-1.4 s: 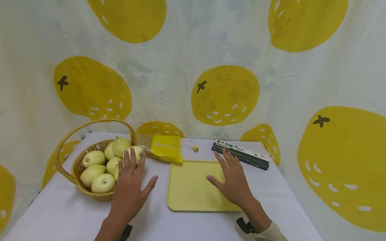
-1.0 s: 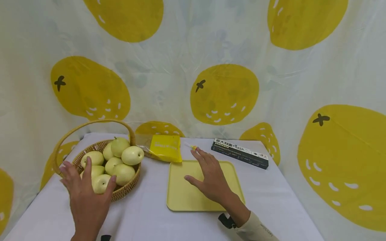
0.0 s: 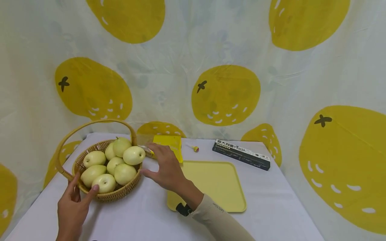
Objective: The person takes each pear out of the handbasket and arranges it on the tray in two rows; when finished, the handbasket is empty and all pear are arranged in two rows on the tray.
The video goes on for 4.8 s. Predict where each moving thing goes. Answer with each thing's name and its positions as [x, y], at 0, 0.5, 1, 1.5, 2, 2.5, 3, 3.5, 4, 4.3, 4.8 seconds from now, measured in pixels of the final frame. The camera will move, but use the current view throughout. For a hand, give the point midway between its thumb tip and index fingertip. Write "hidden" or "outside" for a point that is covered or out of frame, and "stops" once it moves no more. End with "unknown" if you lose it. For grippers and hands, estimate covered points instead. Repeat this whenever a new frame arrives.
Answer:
pale yellow-green pear: [134, 155] [134, 155] [133, 156] [134, 156] [151, 154] [172, 157] [180, 166] [177, 170] [176, 172] [177, 169] [177, 168]
right hand: [144, 159] [134, 155] [133, 153] [133, 155] [152, 154] [173, 156] [181, 165] [179, 168] [181, 172] [181, 169] [182, 168]

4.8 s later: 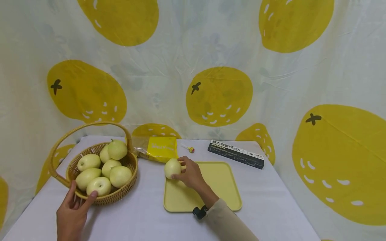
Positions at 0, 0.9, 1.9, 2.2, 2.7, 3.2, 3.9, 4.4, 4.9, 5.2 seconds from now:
pale yellow-green pear: [121, 177] [121, 177] [121, 176] [120, 176] [120, 174] [121, 172] [140, 165] [164, 160] [186, 157] [191, 161]
right hand: [178, 169] [159, 162] [120, 172] [117, 174] [118, 173] [119, 171] [138, 163] [164, 157] [186, 155] [192, 157]

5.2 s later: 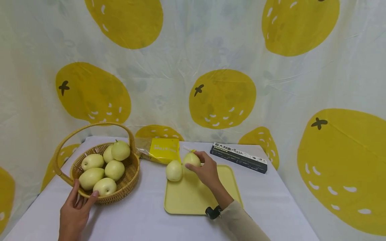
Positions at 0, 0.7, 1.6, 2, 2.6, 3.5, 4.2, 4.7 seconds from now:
right hand: [193, 159] [193, 164] [196, 165] [186, 159] [159, 162] [124, 154] [117, 148] [119, 149]

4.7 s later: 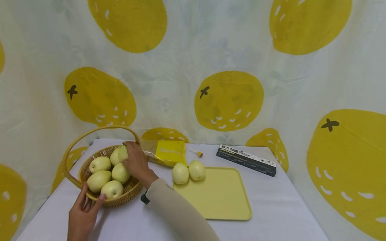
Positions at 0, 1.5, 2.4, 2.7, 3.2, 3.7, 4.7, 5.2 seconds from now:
pale yellow-green pear: [124, 154] [133, 156] [167, 152] [183, 153] [203, 158] [213, 167] stops
right hand: [125, 151] [135, 154] [170, 152] [186, 152] [208, 156] [217, 166] [217, 169] [218, 169]

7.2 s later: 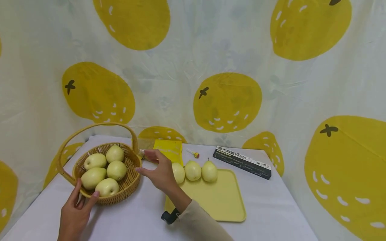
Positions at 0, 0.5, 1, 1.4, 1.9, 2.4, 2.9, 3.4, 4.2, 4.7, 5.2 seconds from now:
pale yellow-green pear: [116, 171] [116, 171] [116, 171] [116, 170] [116, 170] [115, 166] [115, 162] [115, 164] [134, 166] [158, 165] [179, 163]
right hand: [142, 161] [127, 157] [115, 161] [114, 165] [115, 168] [114, 163] [116, 160] [119, 160] [139, 164] [163, 165] [186, 163]

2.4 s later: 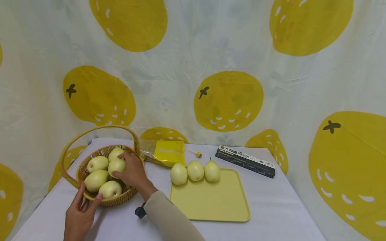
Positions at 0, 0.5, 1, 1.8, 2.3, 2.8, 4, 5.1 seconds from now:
pale yellow-green pear: [118, 168] [117, 165] [117, 166] [135, 168] [159, 167] [181, 164] [223, 170] [229, 171]
right hand: [117, 165] [118, 162] [121, 163] [141, 166] [165, 166] [187, 164] [230, 169] [235, 169]

